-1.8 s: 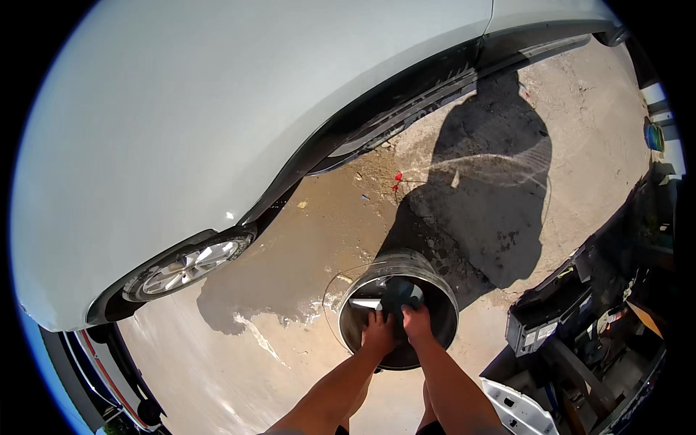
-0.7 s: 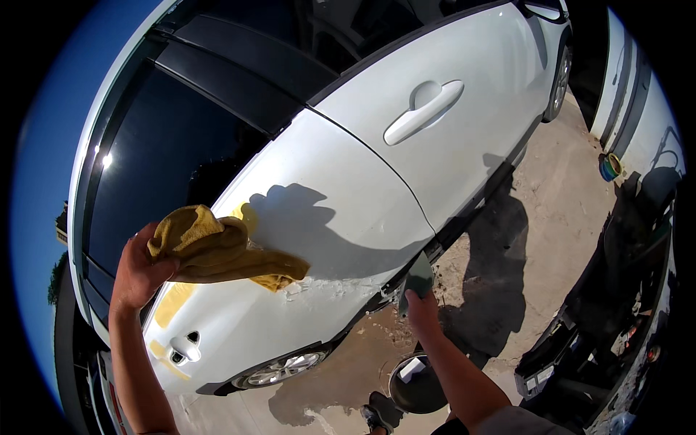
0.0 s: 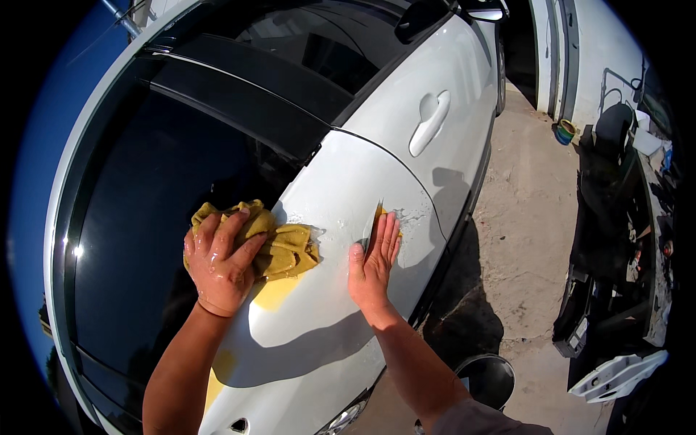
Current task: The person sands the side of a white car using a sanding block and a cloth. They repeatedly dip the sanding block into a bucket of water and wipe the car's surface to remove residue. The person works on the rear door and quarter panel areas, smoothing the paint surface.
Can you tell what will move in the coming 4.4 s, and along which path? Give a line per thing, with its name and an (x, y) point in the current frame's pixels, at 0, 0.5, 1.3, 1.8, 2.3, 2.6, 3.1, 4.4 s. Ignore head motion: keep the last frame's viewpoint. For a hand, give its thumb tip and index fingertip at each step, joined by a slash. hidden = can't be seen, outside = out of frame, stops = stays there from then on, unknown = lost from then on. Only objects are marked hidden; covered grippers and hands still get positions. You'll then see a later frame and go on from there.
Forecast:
yellow cloth: (266, 239) (268, 239) (267, 243) (266, 240) (284, 246) (295, 210) (313, 179) (259, 163)
yellow-backed sandpaper sheet: (382, 226) (371, 171) (335, 177) (323, 193) (357, 149) (358, 189) (396, 182) (429, 267)
left hand: (247, 250)/(259, 236) (249, 249)/(259, 240) (262, 247)/(268, 237) (264, 245)/(270, 235) (305, 282)/(280, 246) (307, 225)/(291, 208) (318, 191)/(303, 182) (257, 170)/(252, 149)
right hand: (354, 245)/(386, 217) (341, 191)/(370, 159) (312, 199)/(330, 163) (303, 221)/(316, 180) (333, 165)/(347, 137) (335, 208)/(349, 174) (382, 195)/(389, 162) (423, 261)/(430, 260)

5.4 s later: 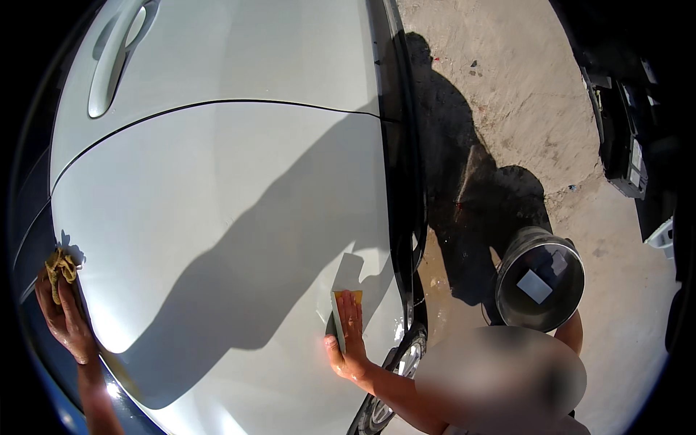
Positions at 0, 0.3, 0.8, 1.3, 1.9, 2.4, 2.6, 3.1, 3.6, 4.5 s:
yellow cloth: (60, 269) (67, 270) (59, 276) (61, 265) (71, 258) (80, 252) (73, 277) (87, 301) (181, 430) (182, 434)
yellow-backed sandpaper sheet: (345, 313) (352, 162) (371, 194) (335, 220) (258, 140) (250, 195) (230, 216) (260, 375) (140, 311) (197, 408)
left hand: (68, 284)/(56, 266) (64, 282)/(60, 266) (71, 292)/(56, 274) (62, 284)/(56, 267) (73, 272)/(69, 272) (75, 276)/(70, 282) (75, 280)/(68, 285) (93, 311)/(83, 290) outside outside/(184, 434)
right hand: (325, 338)/(342, 299) (335, 170)/(352, 145) (357, 196)/(374, 173) (315, 249)/(330, 208) (235, 201)/(253, 143) (229, 258)/(234, 197) (221, 257)/(231, 194) (252, 394)/(243, 359) (154, 352)/(136, 288) (212, 430)/(186, 400)

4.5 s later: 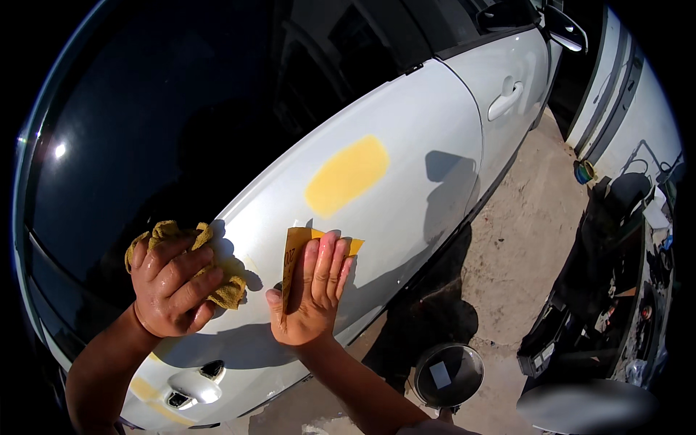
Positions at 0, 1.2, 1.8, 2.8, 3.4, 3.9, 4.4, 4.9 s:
yellow cloth: (201, 264) (199, 239) outside (433, 388) (430, 399) (445, 376) (460, 380) hidden
yellow-backed sandpaper sheet: (313, 259) (292, 315) (266, 330) (278, 366) (253, 383) (369, 267) (458, 331) (453, 322)
left hand: (209, 293)/(216, 268) (242, 249)/(235, 229) outside (434, 395)/(427, 391) (429, 406)/(424, 404) (458, 372)/(452, 368) (446, 395)/(434, 401) (430, 390)/(427, 393)
right hand: (273, 290)/(316, 243) (308, 315)/(271, 307) (295, 334)/(245, 329) (301, 360)/(262, 370) (280, 375)/(240, 387) (400, 276)/(361, 286) (459, 323)/(456, 326) (451, 323)/(450, 323)

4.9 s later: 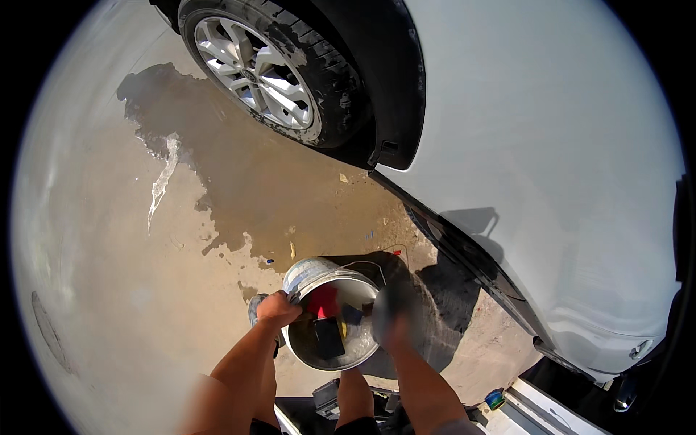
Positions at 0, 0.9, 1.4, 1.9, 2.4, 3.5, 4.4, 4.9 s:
yellow cloth: hidden hidden (323, 253) (430, 319) hidden hidden hidden hidden
yellow-backed sandpaper sheet: (393, 304) (253, 291) (178, 345) (255, 324) (655, 210) hidden hidden hidden
water bucket: (333, 318) (295, 260) stops
left hand: (296, 311)/(285, 303) (248, 291)/(247, 282) (172, 345)/(171, 341) (252, 339)/(252, 323) unknown
right hand: (394, 305)/(387, 300) (268, 299)/(264, 282) (291, 267)/(298, 263) (491, 390)/(472, 344) unknown

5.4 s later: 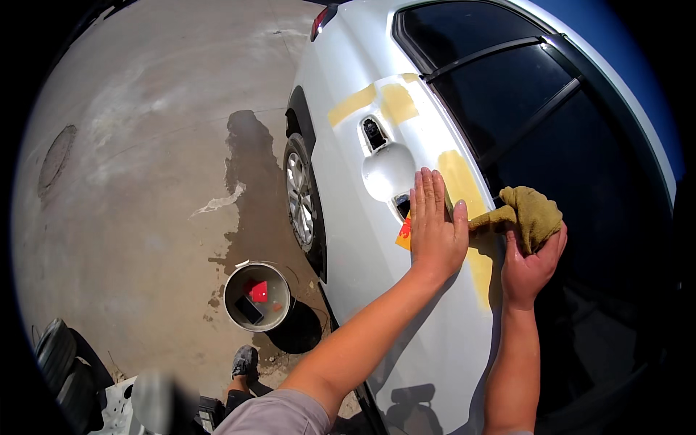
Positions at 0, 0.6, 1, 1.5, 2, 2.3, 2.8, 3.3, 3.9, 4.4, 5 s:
yellow cloth: (526, 216) (528, 218) (527, 222) (523, 226) (526, 227) (516, 228) (522, 229) (526, 234) (526, 237) (526, 240) (523, 232)
yellow-backed sandpaper sheet: (421, 226) (423, 236) (384, 288) (369, 220) (349, 160) (367, 244) (344, 189) (334, 180) (340, 169) (342, 156) (331, 158)
left hand: (462, 216)/(436, 180) (466, 234)/(450, 191) (424, 279)/(401, 244) (395, 236)/(378, 205) (373, 175)/(352, 148) (389, 245)/(370, 211) (353, 184)/(340, 178) (340, 174)/(342, 176) (346, 156)/(330, 146) (350, 154)/(339, 139) (343, 156)/(327, 146)
right hand: (512, 228)/(545, 210) (514, 228)/(548, 209) (519, 231)/(553, 213) (512, 235)/(538, 213) (514, 237)/(543, 214) (516, 242)/(539, 215) (519, 240)/(542, 214) (519, 246)/(544, 215) (519, 251)/(546, 222) (520, 253)/(546, 223) (519, 247)/(543, 217)

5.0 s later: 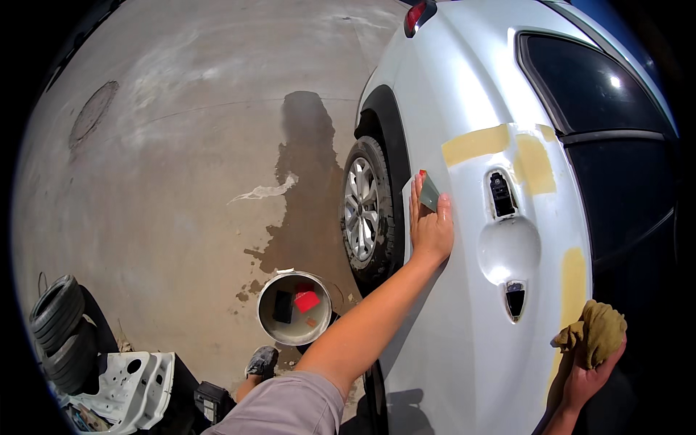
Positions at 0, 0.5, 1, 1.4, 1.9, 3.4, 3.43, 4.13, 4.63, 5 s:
yellow cloth: (595, 332) (600, 333) (595, 330) (590, 330) (581, 326) (301, 313) stops
yellow-backed sandpaper sheet: (426, 194) (411, 184) (458, 259) (469, 324) (471, 292) (288, 276) (289, 282) (282, 312) (263, 296) (254, 303)
left hand: (443, 198)/(423, 177) (423, 178)/(407, 177) (482, 292)/(471, 247) (483, 346)/(487, 307) (468, 312)/(479, 272) (297, 268)/(296, 271) (297, 273)/(297, 276) (274, 313)/(282, 306) (258, 288)/(261, 291) (258, 296)/(263, 299)
right hand: (586, 344)/(615, 323) (592, 343)/(619, 324) (584, 344)/(617, 323) (581, 341)/(613, 323) (572, 336)/(599, 321) (293, 320)/(293, 319) (292, 321)/(291, 318) (286, 322)/(289, 320) (268, 303)/(275, 302) (258, 306)/(265, 306)

